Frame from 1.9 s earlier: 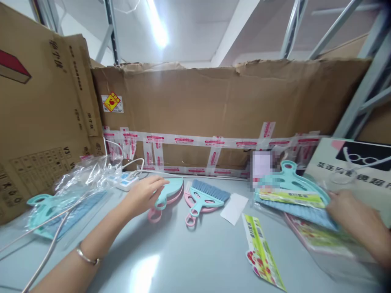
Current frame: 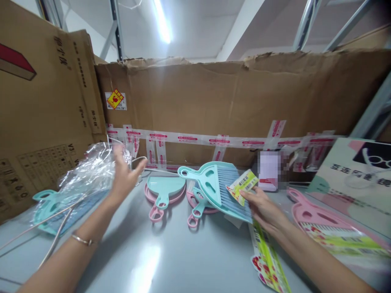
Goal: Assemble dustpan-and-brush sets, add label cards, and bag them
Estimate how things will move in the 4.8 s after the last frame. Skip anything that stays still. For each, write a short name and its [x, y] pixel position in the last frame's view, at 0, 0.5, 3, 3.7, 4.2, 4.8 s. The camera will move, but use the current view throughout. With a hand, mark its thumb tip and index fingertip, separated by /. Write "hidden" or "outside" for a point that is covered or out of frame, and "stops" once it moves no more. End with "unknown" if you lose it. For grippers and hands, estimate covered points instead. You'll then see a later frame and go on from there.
teal dustpan: [217, 184] [192, 186] [157, 178] stops
teal brush with blue bristles: [220, 187] [199, 188] [202, 198] stops
yellow-green label card: [242, 186] [241, 207] hidden [264, 240] stops
clear plastic bag: [147, 178] [100, 195] stops
pink dustpan: [327, 226] [327, 226] hidden [189, 187] [194, 195] [191, 183]
pink brush with white bristles: [327, 225] [327, 225] hidden [189, 182] [194, 193] [193, 182]
yellow-green label card: [346, 241] [346, 241] hidden [197, 190] [205, 205] [222, 199]
clear plastic bag: [342, 246] [342, 246] hidden [195, 197] [197, 206] [194, 194]

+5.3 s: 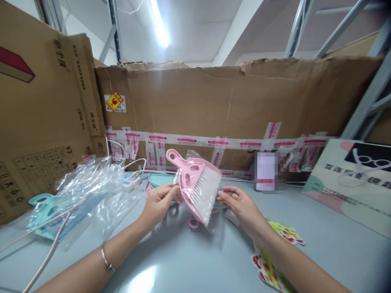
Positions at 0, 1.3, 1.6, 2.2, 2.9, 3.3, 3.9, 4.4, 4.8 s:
pink dustpan: [195, 186] [224, 183] [218, 187] [203, 208] [204, 225] [166, 187] [164, 202] [192, 226] [176, 226]
pink brush with white bristles: [198, 185] [225, 182] [220, 187] [207, 208] [213, 214] [248, 184] [248, 188] [244, 186] [220, 224]
clear plastic bag: [199, 194] hidden [104, 168] stops
right hand: [216, 192]/[222, 189] [240, 187]/[243, 181] [232, 191]/[235, 185] [218, 198]/[216, 181] [223, 203]/[220, 203] [253, 174]/[255, 175] [247, 185]/[251, 185] [249, 183]/[265, 179] [228, 193]/[228, 198]

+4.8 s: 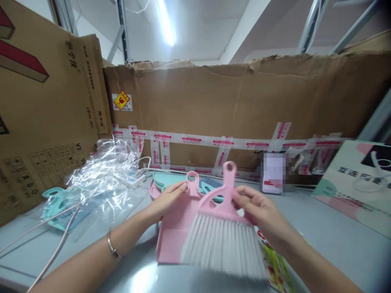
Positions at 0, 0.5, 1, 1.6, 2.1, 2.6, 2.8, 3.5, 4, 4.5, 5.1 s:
pink dustpan: [180, 224] [200, 233] [205, 232] [208, 240] [207, 240] [206, 240] [205, 240] [206, 240] [200, 223] [207, 232] [194, 217]
pink brush with white bristles: [225, 224] [203, 226] [204, 227] [208, 233] [207, 234] [206, 234] [206, 234] [206, 234] [202, 219] [213, 233] [231, 210]
left hand: [188, 184]/[192, 182] [202, 205]/[195, 180] [197, 203]/[197, 181] [198, 209]/[203, 196] [191, 211]/[200, 198] [191, 211]/[202, 197] [187, 211]/[205, 195] [193, 211]/[205, 196] [199, 197]/[198, 210] [204, 213]/[206, 188] [184, 184]/[190, 182]
right hand: [233, 193]/[233, 198] [213, 200]/[212, 206] [209, 200]/[217, 206] [212, 200]/[202, 198] [207, 201]/[203, 205] [205, 200]/[202, 206] [206, 199]/[201, 205] [206, 199]/[201, 203] [211, 202]/[215, 194] [210, 211]/[212, 199] [228, 201]/[228, 190]

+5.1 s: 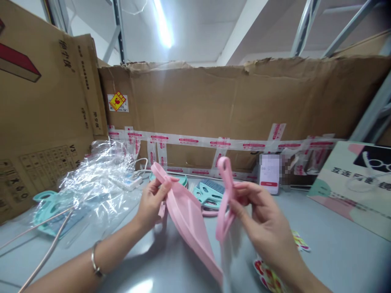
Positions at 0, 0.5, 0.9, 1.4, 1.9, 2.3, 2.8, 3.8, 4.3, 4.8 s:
pink dustpan: [189, 221] [195, 243] [202, 248] [204, 248] [201, 252] [202, 254] [201, 256] [199, 228] [195, 217] [195, 208]
pink brush with white bristles: [227, 213] [204, 242] [204, 245] [204, 242] [201, 246] [202, 248] [201, 250] [199, 221] [193, 210] [193, 201]
yellow-green label card: [299, 242] [299, 242] [299, 242] [299, 242] [299, 242] [299, 242] [299, 242] [299, 242] [274, 207] [209, 213]
left hand: [179, 187]/[185, 184] [198, 199]/[206, 199] [202, 205]/[207, 203] [200, 207]/[204, 203] [200, 210]/[200, 215] [201, 208]/[199, 217] [201, 209]/[197, 220] [196, 208]/[195, 200] [189, 197]/[189, 196] unknown
right hand: [224, 204]/[224, 192] [203, 216]/[201, 200] [206, 208]/[206, 202] [202, 222]/[200, 208] [201, 210]/[196, 212] [203, 211]/[195, 215] [204, 213]/[196, 217] [247, 209]/[249, 206] [258, 202]/[263, 206] [204, 206]/[205, 208]

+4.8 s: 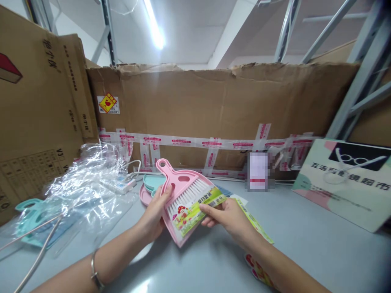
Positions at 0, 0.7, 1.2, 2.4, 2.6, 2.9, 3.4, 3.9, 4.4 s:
pink dustpan: [188, 208] [188, 196] [198, 203] [209, 211] [211, 204] [207, 208] [213, 196] [204, 198] [202, 206]
pink brush with white bristles: [186, 201] [186, 190] [196, 197] [206, 202] [208, 196] [204, 199] [211, 189] [203, 191] [200, 201]
yellow-green label card: [198, 211] [195, 200] [207, 203] [219, 202] [219, 200] [217, 205] [222, 198] [209, 198] [202, 203]
clear plastic bag: [98, 170] [98, 170] [95, 173] [191, 167] [189, 170] [194, 177] [201, 174] [198, 175] [197, 192]
right hand: [196, 205]/[198, 207] [205, 199]/[203, 193] [207, 201]/[204, 197] [218, 201]/[213, 194] [217, 202]/[214, 193] [214, 205]/[211, 195] [218, 201]/[218, 191] [229, 190]/[232, 189] [218, 201]/[216, 200]

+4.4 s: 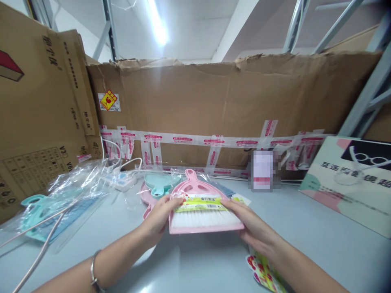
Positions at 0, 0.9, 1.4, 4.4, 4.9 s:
teal brush with blue bristles: [226, 197] [226, 197] [226, 197] [226, 197] [205, 193]
pink dustpan: [202, 206] [208, 187] [202, 177] [314, 224] [314, 224]
pink brush with white bristles: [200, 201] [207, 180] [202, 172] [313, 220] [313, 220]
yellow-green label card: [200, 203] [206, 182] [199, 181] [329, 235] [329, 235]
clear plastic bag: [195, 192] [205, 190] [199, 180] [326, 237] [326, 237]
left hand: [187, 198]/[185, 198] [188, 210]/[183, 176] [176, 191]/[178, 195] [154, 188]/[155, 188] [144, 192]/[155, 185]
right hand: [219, 201]/[217, 200] [223, 197]/[228, 201] [230, 198]/[230, 177] [317, 196]/[314, 188] [219, 201]/[212, 195]

